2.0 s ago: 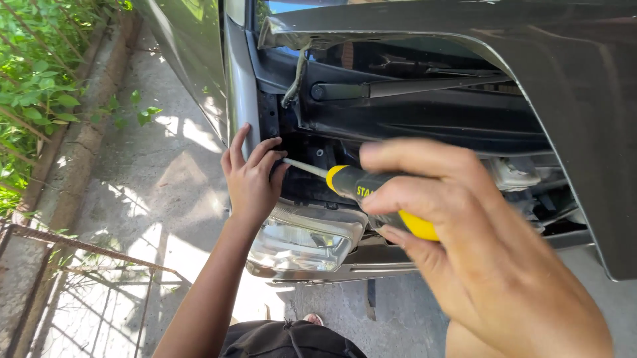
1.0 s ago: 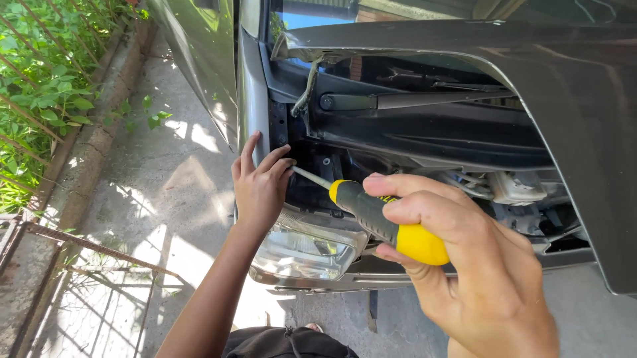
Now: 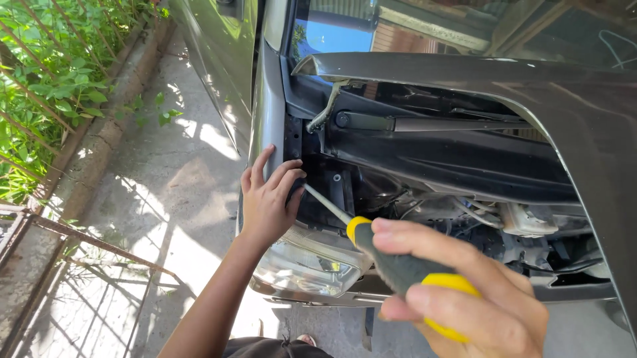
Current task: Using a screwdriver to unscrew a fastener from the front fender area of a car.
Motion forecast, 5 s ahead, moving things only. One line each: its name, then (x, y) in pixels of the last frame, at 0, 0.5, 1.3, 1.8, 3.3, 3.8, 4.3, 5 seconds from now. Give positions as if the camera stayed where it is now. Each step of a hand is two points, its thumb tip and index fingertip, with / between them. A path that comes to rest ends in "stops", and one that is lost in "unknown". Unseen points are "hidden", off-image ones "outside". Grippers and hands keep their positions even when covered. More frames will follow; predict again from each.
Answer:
yellow and black screwdriver: (380, 245) (410, 209) (375, 222) (375, 270) (376, 176) (362, 176) (355, 209) (366, 164)
right hand: (397, 310)/(408, 291) (435, 246)/(511, 227) (382, 244)/(432, 248) (396, 356)/(395, 319) (498, 220)/(480, 254) (420, 226)/(464, 249) (470, 258)/(430, 270) (437, 189)/(437, 210)

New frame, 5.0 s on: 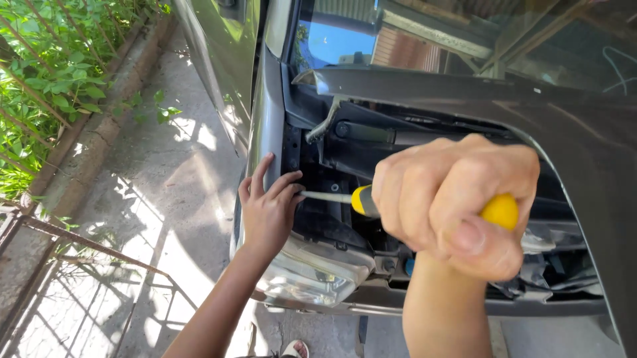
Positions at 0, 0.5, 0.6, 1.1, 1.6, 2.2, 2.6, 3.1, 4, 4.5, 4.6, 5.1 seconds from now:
yellow and black screwdriver: (372, 201) (339, 192) (349, 208) (389, 251) (392, 245) (392, 250) (451, 297) (439, 315) (449, 333) (449, 333) (449, 329) (456, 318)
left hand: (304, 190)/(299, 190) (304, 189)/(304, 187) (304, 192)/(304, 186) (304, 191)/(306, 188) (302, 194)/(306, 181) (302, 194)/(306, 181) (305, 194)/(306, 188) (302, 195)/(304, 186) (303, 197)/(299, 167) (279, 222)/(298, 196) stops
right hand: (446, 237)/(443, 251) (393, 223)/(378, 247) (407, 245)/(385, 262) (460, 253)/(444, 275) (464, 288)/(439, 308) (494, 268)/(455, 288) outside outside outside outside outside outside

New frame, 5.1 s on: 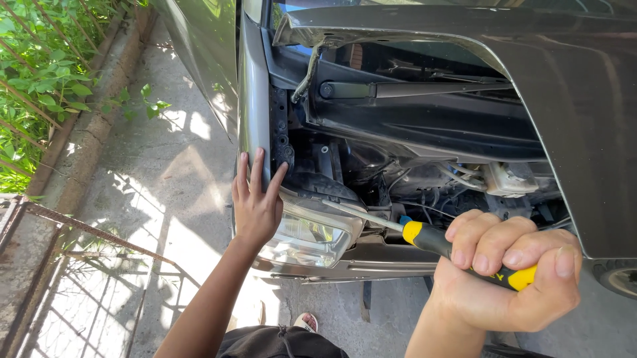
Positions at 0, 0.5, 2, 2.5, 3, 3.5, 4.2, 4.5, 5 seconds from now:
yellow and black screwdriver: (429, 239) (447, 230) (437, 220) (435, 217) (436, 216) (439, 219) (439, 216) (437, 218) (458, 224)
left hand: (270, 190)/(285, 165) (271, 190)/(286, 165) (291, 144)/(286, 152) (290, 151)/(288, 150) (288, 158)/(284, 132) (287, 161)/(286, 158) (287, 162)/(285, 158) (291, 162)/(291, 150) (290, 160)/(289, 156)
right hand: (561, 251)/(509, 261) (569, 240)/(527, 248) (544, 218)/(518, 231) (546, 212)/(518, 226) (549, 212)/(517, 225) (569, 220)/(529, 234) (571, 217)/(529, 231) (571, 221)/(530, 234) (616, 253)/(551, 247)

